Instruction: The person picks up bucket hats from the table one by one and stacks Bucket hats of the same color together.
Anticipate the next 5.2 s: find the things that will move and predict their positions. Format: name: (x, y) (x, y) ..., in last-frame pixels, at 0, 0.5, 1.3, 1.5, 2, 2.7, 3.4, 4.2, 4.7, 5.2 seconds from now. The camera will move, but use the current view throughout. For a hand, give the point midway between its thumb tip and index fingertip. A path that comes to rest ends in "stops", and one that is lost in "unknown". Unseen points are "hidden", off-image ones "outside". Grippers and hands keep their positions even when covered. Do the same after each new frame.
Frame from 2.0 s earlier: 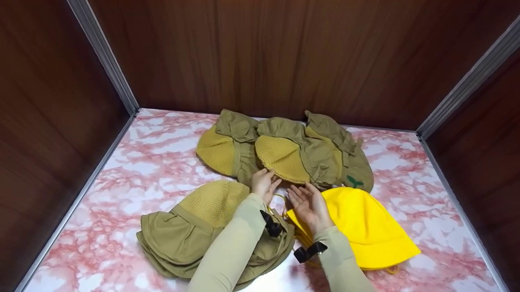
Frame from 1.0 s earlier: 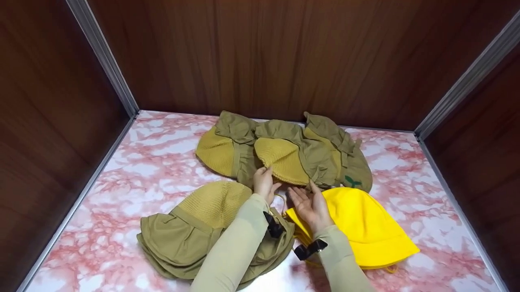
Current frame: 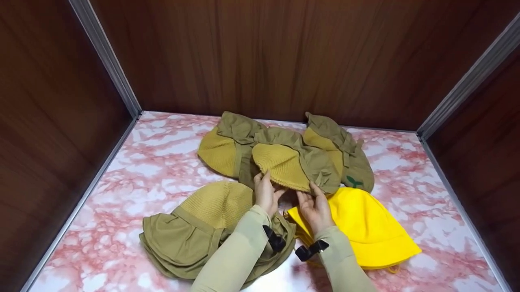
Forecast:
olive bucket hat with mustard woven crown: (295, 161) (294, 164) (290, 168) (294, 173) (297, 178) (299, 177) (299, 177) (301, 180) (307, 175) (309, 172)
left hand: (273, 167) (286, 166) (275, 166) (275, 166) (276, 166) (284, 171) (288, 175) (280, 175) (271, 169) (281, 177)
right hand: (313, 179) (308, 181) (321, 177) (324, 180) (323, 186) (320, 182) (324, 177) (327, 183) stops

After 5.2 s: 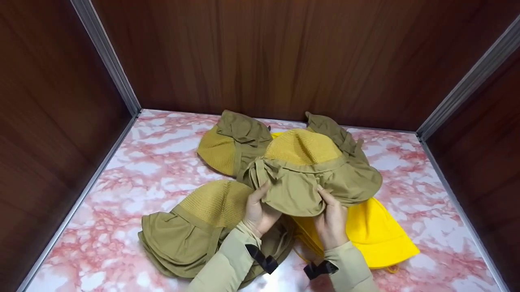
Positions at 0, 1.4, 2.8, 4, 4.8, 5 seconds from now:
olive bucket hat with mustard woven crown: (309, 171) (290, 170) (257, 200) (215, 232) (215, 232) (221, 230)
left hand: (281, 176) (258, 174) (205, 178) (160, 208) (171, 194) (199, 192)
right hand: (325, 180) (338, 178) (320, 187) (280, 231) (269, 219) (253, 224)

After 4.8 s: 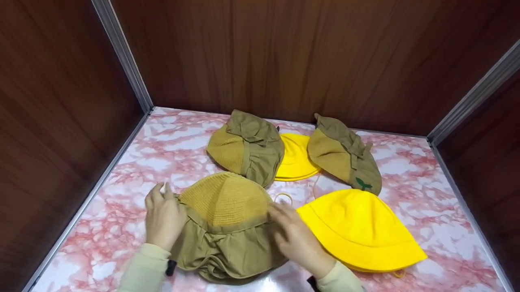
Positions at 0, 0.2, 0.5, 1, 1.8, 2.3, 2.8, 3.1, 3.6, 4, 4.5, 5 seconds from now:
olive bucket hat with mustard woven crown: (226, 225) (235, 219) stops
olive bucket hat with mustard crown and long bow: (344, 154) (344, 154) (344, 154) (344, 154) (344, 154) (344, 154) (344, 154) (346, 153) (346, 152) (345, 152) (332, 156) (322, 171)
left hand: (181, 190) (208, 188) (225, 193) (228, 198) (227, 198) (227, 194) (249, 168) (262, 163) (281, 172) (290, 172) (294, 170) (312, 182)
right hand: (276, 217) (260, 222) (259, 227) (259, 231) (271, 208) (325, 156) (340, 173) (343, 176) (345, 167) (342, 158) (324, 159) (307, 183)

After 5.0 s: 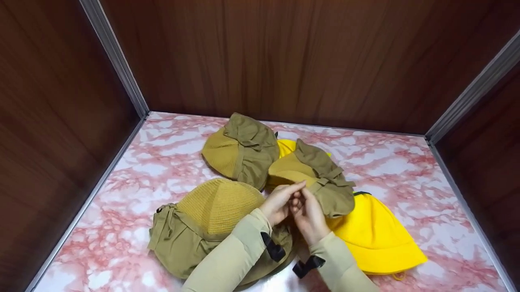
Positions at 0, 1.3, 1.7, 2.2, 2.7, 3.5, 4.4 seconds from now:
olive bucket hat with mustard crown and long bow: (314, 176) (304, 182) (307, 175) (316, 165) (320, 162) (313, 163) (300, 168)
left hand: (308, 185) (285, 183) (277, 185) (282, 166) (288, 169) (289, 167) (270, 169)
right hand: (303, 186) (327, 189) (325, 174) (330, 170) (328, 170) (316, 169) unknown

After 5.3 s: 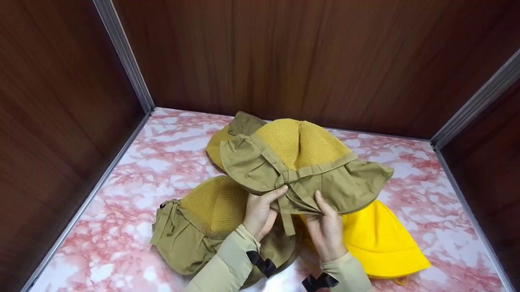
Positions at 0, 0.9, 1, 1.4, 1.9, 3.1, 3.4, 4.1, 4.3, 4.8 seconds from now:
olive bucket hat with mustard crown and long bow: (301, 168) (279, 173) (278, 174) (278, 179) (274, 184) (257, 201) (245, 204) (228, 220) (227, 223) (227, 226)
left hand: (285, 176) (262, 183) (259, 185) (242, 184) (225, 178) (190, 172) (176, 176) (160, 197) (162, 201) (166, 208)
right hand: (320, 186) (332, 181) (331, 182) (332, 185) (327, 188) (330, 188) (322, 198) (304, 216) (301, 221) (298, 226)

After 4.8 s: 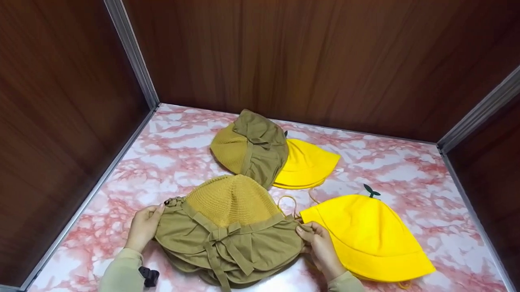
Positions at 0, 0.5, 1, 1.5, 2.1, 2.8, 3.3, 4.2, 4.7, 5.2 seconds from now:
olive bucket hat with mustard crown and long bow: (230, 225) (231, 224) (230, 223) (229, 222) (240, 229) stops
olive bucket hat with mustard woven crown: (250, 146) (250, 146) (250, 146) (250, 146) (250, 146) (250, 144) (251, 145) (270, 144) (275, 148) (279, 151)
left hand: (169, 204) (171, 205) (171, 205) (170, 201) (224, 171) (259, 140) (262, 146) (285, 161) (275, 150) (269, 143)
right hand: (301, 226) (299, 226) (294, 226) (307, 224) (312, 202) (292, 172) (283, 169) (310, 156) (300, 167) (308, 164)

